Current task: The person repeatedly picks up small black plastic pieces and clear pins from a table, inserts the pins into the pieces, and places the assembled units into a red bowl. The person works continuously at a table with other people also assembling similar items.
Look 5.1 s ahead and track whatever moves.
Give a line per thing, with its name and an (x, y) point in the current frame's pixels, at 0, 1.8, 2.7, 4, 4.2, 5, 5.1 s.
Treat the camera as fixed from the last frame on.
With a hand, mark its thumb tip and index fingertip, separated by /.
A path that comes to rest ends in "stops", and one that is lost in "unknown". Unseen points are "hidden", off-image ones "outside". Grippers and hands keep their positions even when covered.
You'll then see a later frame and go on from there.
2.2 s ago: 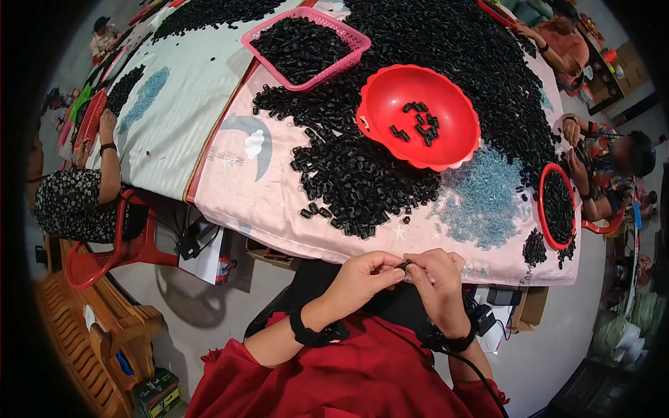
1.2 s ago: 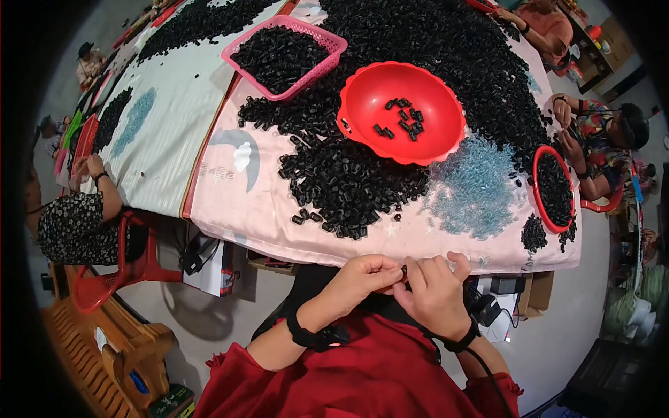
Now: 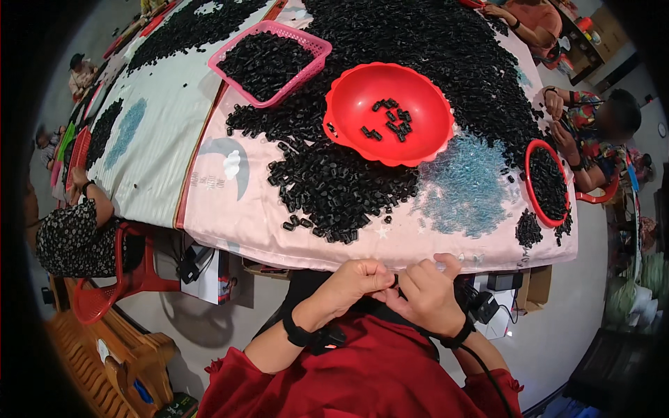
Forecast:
black plastic piece: hidden (386, 222) (386, 222) (388, 232) (389, 250) (393, 250) (395, 253)
clear pin: hidden hidden hidden (417, 235) (403, 242) (398, 248) (399, 250)
left hand: (391, 275)/(392, 283) (368, 187)/(375, 185) outside (382, 229)/(382, 231) (385, 241)/(396, 241) (386, 249)/(393, 244) (388, 253)/(395, 245)
right hand: (385, 291)/(400, 283) (399, 224)/(399, 219) (412, 235)/(416, 231) (419, 240)/(421, 236) (410, 244)/(413, 239) (403, 251)/(402, 245) (403, 251)/(402, 245)

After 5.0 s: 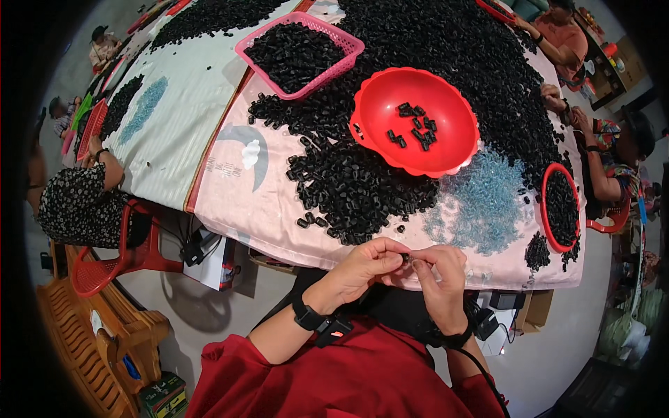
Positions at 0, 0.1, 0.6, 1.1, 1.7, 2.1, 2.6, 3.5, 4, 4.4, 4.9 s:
black plastic piece: (405, 258) (406, 261) (406, 261) (401, 269) (402, 261) (402, 263) (405, 266) (404, 274) (400, 270) (397, 266) (390, 265)
small black plastic cap: (400, 229) (400, 229) (400, 229) (401, 228) (408, 255) (403, 261) (406, 263) hidden hidden hidden hidden
left hand: (398, 258)/(406, 253) (400, 261)/(407, 254) (403, 263)/(404, 255) (399, 274)/(401, 264) (397, 266)/(403, 258) (398, 267)/(403, 260) (401, 271)/(406, 266) (400, 270)/(404, 279) (401, 278)/(400, 291) (395, 265)/(402, 263) (379, 258)/(398, 264)
right hand: (415, 261)/(416, 256) (415, 262)/(415, 256) (415, 264)/(412, 256) (408, 235)/(410, 229) (414, 257)/(415, 255) (408, 262)/(412, 260) (405, 277)/(410, 259) (398, 285)/(411, 279) (395, 295)/(406, 295) (424, 235)/(430, 229) (433, 216)/(436, 216)

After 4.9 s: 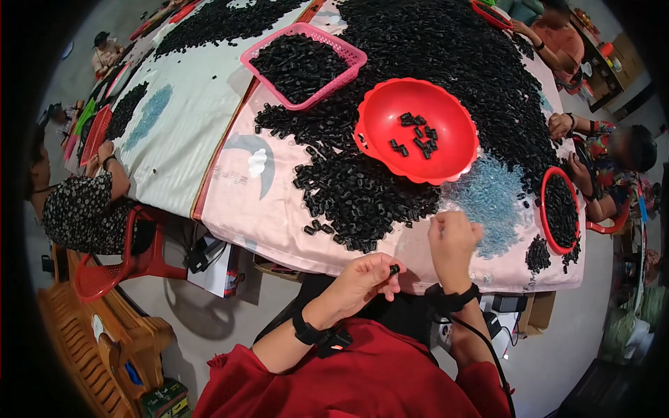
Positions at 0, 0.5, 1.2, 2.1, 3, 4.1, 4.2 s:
black plastic piece: (394, 270) (399, 236) hidden hidden hidden hidden hidden
black plastic piece: hidden hidden hidden (378, 257) (391, 256) (402, 263) (402, 263)
left hand: (384, 262)/(402, 269) (390, 232)/(402, 231) (385, 212)/(371, 206) (379, 259)/(374, 255) (386, 260)/(387, 258) (403, 267)/(409, 262) (403, 266)/(408, 261)
right hand: (435, 222)/(439, 222) (453, 237)/(455, 230) (447, 247)/(449, 243) (394, 243)/(384, 220) (417, 242)/(410, 225) (418, 262)/(417, 254) (419, 262)/(418, 254)

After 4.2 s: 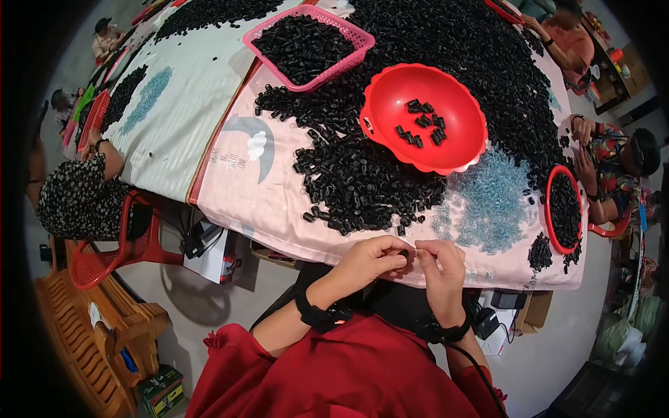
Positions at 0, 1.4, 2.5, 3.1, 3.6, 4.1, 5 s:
black plastic piece: (403, 254) (407, 256) (405, 256) (408, 255) (409, 256) (409, 259) (412, 272)
left hand: (404, 258)/(410, 252) (404, 257)/(407, 250) (402, 255)/(407, 250) (404, 257)/(408, 254) (404, 259)/(409, 254) (406, 262)/(409, 258) (409, 266)/(410, 272)
right hand: (421, 254)/(420, 245) (414, 260)/(416, 255) (413, 260)/(412, 251) (426, 227)/(428, 222) (421, 256)/(421, 252) (416, 260)/(416, 253) (402, 282)/(413, 269)

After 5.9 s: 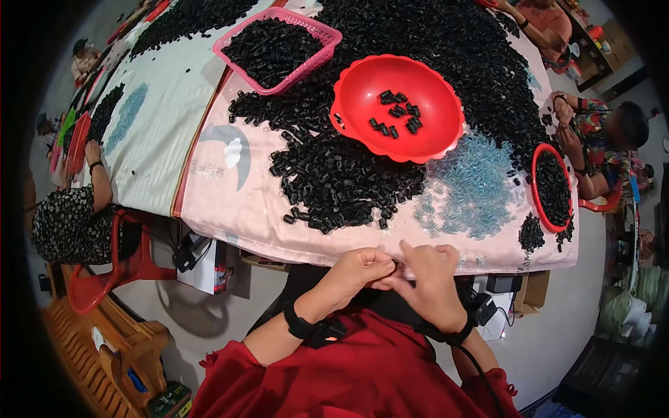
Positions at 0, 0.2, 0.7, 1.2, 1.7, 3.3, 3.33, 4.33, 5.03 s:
black plastic piece: (397, 265) (393, 263) (383, 256) hidden hidden hidden hidden hidden hidden
black plastic piece: hidden hidden hidden (384, 224) (387, 224) (398, 253) (398, 253) (382, 267) (380, 264)
black plastic piece: hidden hidden hidden hidden hidden (373, 249) (373, 249) (361, 262) (362, 259)
left hand: (391, 262)/(396, 266) (388, 254)/(398, 252) (377, 245)/(392, 257) (377, 237)/(370, 239) (393, 231)/(381, 220) (392, 254)/(397, 247) (393, 254)/(397, 247) (379, 273)/(386, 265) (379, 269)/(387, 262)
right hand: (397, 271)/(402, 256) (437, 240)/(443, 234) (431, 238)/(437, 235) (430, 235)/(435, 234) (433, 240)/(437, 236) (408, 256)/(408, 250) (408, 256)/(407, 250) (385, 246)/(373, 217) (391, 234)/(392, 228)

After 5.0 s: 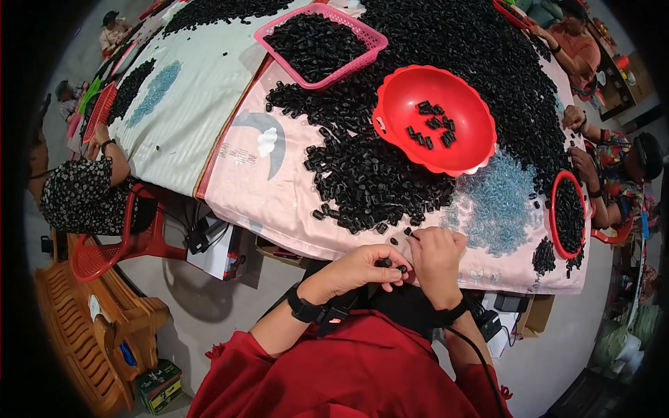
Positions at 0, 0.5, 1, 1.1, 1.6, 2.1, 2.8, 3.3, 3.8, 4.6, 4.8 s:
black plastic piece: (401, 270) (405, 266) (403, 268) (408, 268) (421, 272) (422, 273) (423, 274) (421, 278) (421, 280) (421, 277) (425, 214)
black plastic piece: (384, 262) (386, 261) (385, 262) (390, 262) (398, 267) (399, 269) (399, 272) hidden hidden hidden hidden
small black plastic cap: (409, 232) (452, 237) (490, 241) (500, 245) (435, 271) (428, 270) (426, 270) (425, 273) hidden hidden hidden
left hand: (399, 275)/(407, 269) (403, 272)/(411, 266) (400, 273)/(407, 267) (404, 273)/(411, 268) (418, 277)/(423, 270) (422, 278)/(424, 272) (420, 278)/(421, 278) (419, 270)/(420, 279) (419, 271)/(417, 284) (420, 266)/(418, 278) (420, 212)/(422, 223)
right hand: (413, 241)/(416, 236) (423, 248)/(424, 241) (488, 246)/(491, 238) (500, 248)/(500, 240) (437, 272)/(438, 262) (430, 272)/(430, 265) (419, 287)/(428, 266) (417, 287)/(427, 268) (416, 287)/(424, 270) (417, 285)/(427, 266) (454, 254)/(464, 233)

